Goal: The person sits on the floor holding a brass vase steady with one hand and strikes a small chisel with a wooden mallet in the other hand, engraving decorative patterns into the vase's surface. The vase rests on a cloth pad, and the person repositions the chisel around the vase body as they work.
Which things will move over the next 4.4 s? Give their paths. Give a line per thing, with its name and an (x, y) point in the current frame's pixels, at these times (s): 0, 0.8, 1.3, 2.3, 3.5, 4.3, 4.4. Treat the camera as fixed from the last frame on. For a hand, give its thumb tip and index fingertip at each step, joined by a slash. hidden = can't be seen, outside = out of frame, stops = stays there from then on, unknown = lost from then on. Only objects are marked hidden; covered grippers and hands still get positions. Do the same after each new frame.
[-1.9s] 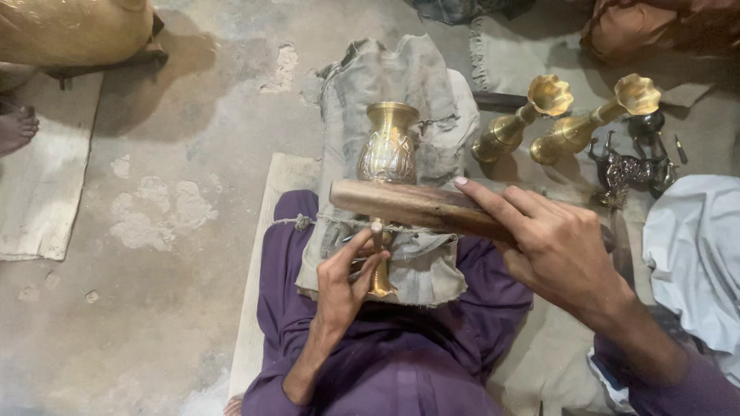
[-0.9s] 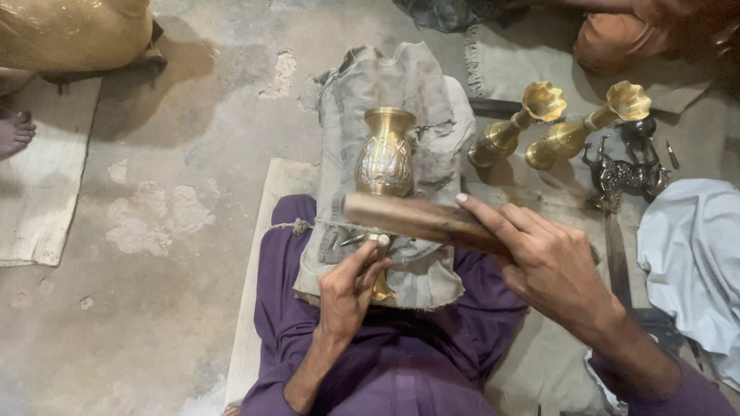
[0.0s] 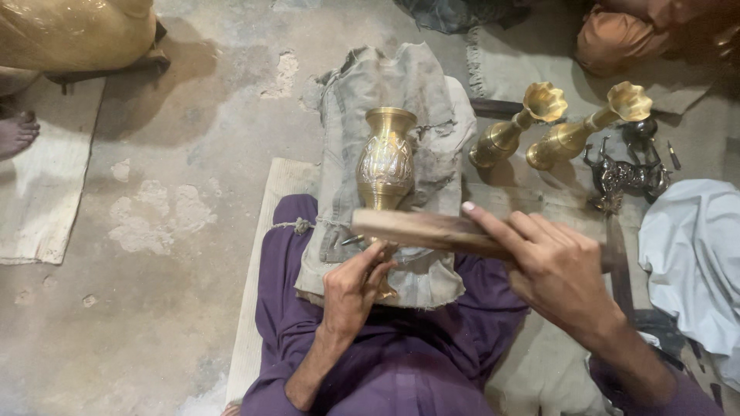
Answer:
wooden mallet stick: (476, 237) (379, 283) (408, 267) (425, 201) (438, 216) (455, 230) (439, 222)
small metal chisel: (383, 254) (336, 221) (326, 223) (361, 242) (368, 244) (373, 247) (375, 243)
left hand: (391, 264)/(383, 238) (367, 223)/(336, 205) (350, 236)/(321, 211) (369, 259)/(355, 231) (373, 263)/(361, 237) stops
right hand: (515, 255)/(471, 203) (396, 302)/(392, 264) (411, 288)/(416, 261) (466, 236)/(441, 179) (471, 236)/(432, 193) (474, 247)/(434, 202) (473, 245)/(435, 197)

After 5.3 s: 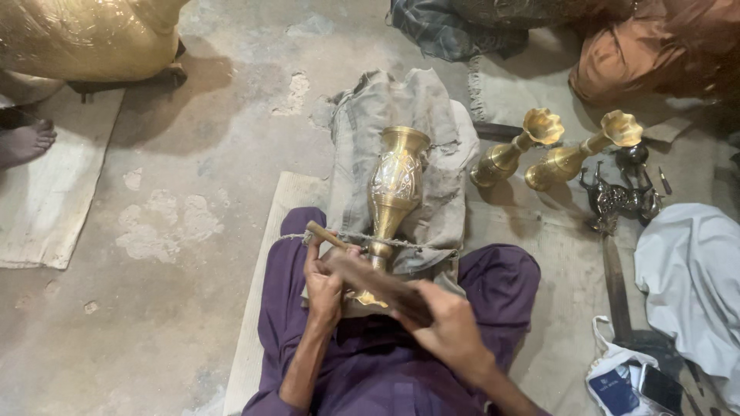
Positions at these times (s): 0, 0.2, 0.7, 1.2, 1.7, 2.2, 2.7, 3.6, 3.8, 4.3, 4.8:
wooden mallet stick: (391, 291) (362, 310) (397, 297) (475, 245) (463, 237) (484, 234) (502, 254) (492, 240) (498, 243) (469, 192) (448, 194)
small metal chisel: (331, 238) (338, 238) (341, 237) (381, 247) (393, 250) (394, 253) (394, 258) (394, 253) (377, 245) (373, 242) (371, 243)
left hand: (359, 245)/(333, 213) (364, 240)/(343, 216) (363, 256)/(348, 226) (386, 271)/(387, 226) (386, 271)/(393, 237) (386, 274)/(397, 239) (388, 277)/(400, 243) (386, 278)/(395, 243) (385, 269)/(381, 231) (381, 266)/(370, 231) (382, 268)/(369, 235)
right hand: (402, 318)/(408, 288) (390, 330)/(387, 297) (399, 316)/(404, 290) (428, 286)/(439, 272) (467, 272)/(475, 226) (501, 272)/(488, 215) (506, 274)/(491, 223) (504, 273)/(492, 212) (512, 271)/(489, 214) (496, 237)/(470, 177) (483, 215)/(445, 181)

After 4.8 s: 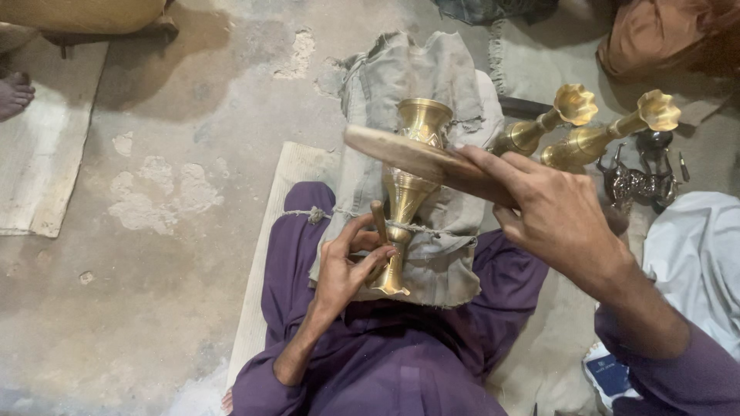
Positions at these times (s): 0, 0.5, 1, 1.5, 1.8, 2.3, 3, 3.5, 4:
wooden mallet stick: (468, 177) (475, 178) (484, 188) (500, 201) (514, 261) (496, 294) (468, 346) stops
small metal chisel: (380, 224) (379, 224) (375, 225) (322, 232) (285, 240) (455, 333) (503, 332) (528, 332) hidden
left hand: (392, 251)/(379, 215) (391, 251)/(377, 218) (390, 251)/(373, 218) (342, 237)/(327, 218) (306, 253)/(288, 229) (432, 353)/(438, 331) (365, 231)/(362, 218) stops
right hand: (505, 201)/(466, 162) (503, 206)/(467, 160) (502, 204)/(465, 158) (522, 233)/(512, 182) (475, 276)/(518, 242) (460, 354)/(451, 338) (500, 336)/(500, 336) (508, 320)/(519, 304) (640, 310)/(719, 313)

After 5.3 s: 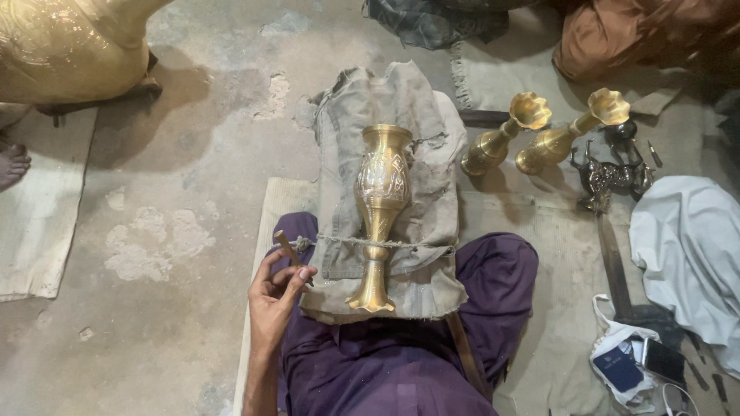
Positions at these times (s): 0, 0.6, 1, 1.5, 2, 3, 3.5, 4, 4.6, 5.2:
wooden mallet stick: (466, 356) (466, 356) (465, 353) hidden hidden (696, 327) (644, 288) (487, 268) (475, 258) (495, 246)
small dark metal chisel: (293, 255) (350, 242) (364, 242) (343, 237) (340, 238) (330, 242) (391, 249) (402, 257) stops
left hand: (307, 264)/(290, 240) (358, 262)/(347, 227) (368, 265)/(360, 229) (366, 251)/(341, 226) (362, 251)/(337, 226) (344, 265)/(322, 228) (392, 277)/(390, 232) (395, 279)/(404, 244) stops
right hand: (646, 285)/(692, 260) (533, 318)/(528, 247) (453, 356)/(464, 320) (387, 313)/(395, 303) (404, 322)/(413, 311) (687, 283)/(679, 290) (561, 304)/(579, 276) (480, 304)/(491, 270) (490, 290)/(477, 238) (501, 286)/(490, 228)

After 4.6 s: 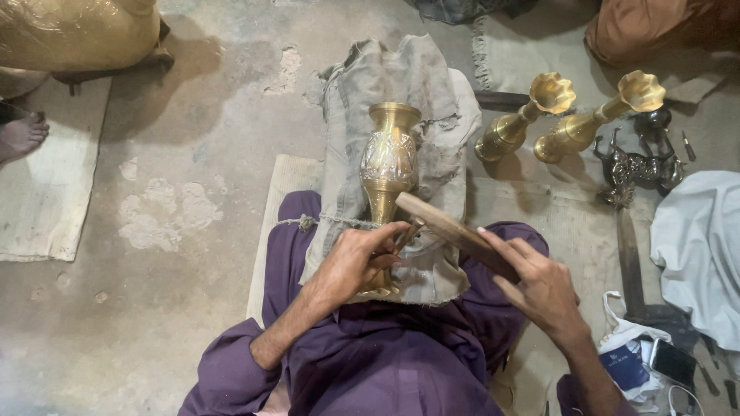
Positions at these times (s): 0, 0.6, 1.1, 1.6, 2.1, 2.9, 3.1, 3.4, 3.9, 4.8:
wooden mallet stick: (480, 247) (500, 235) (493, 240) (502, 239) (504, 237) (506, 251) (507, 232) (505, 249) (502, 245) (502, 233)
right hand: (494, 280)/(485, 227) (506, 276)/(498, 216) (510, 276)/(498, 220) (516, 276)/(500, 222) (514, 277)/(500, 223) (514, 275)/(500, 221) (517, 276)/(504, 219) (519, 272)/(499, 218) (518, 273)/(499, 219) (515, 265)/(505, 209)

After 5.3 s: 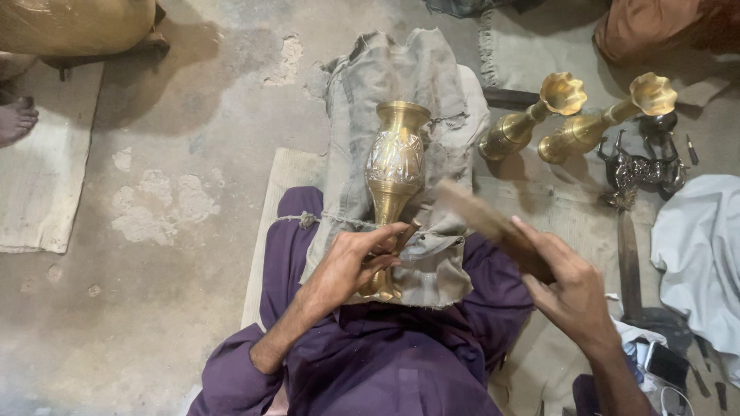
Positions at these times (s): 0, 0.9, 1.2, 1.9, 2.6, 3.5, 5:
wooden mallet stick: (509, 238) (512, 234) (506, 248) (514, 225) (507, 235) (513, 230) (513, 213)
right hand: (522, 272)/(515, 218) (519, 275)/(508, 220) (522, 268)/(504, 217) (522, 270)/(506, 217) (526, 267)/(513, 211) (526, 267)/(505, 212) (522, 254)/(508, 199)

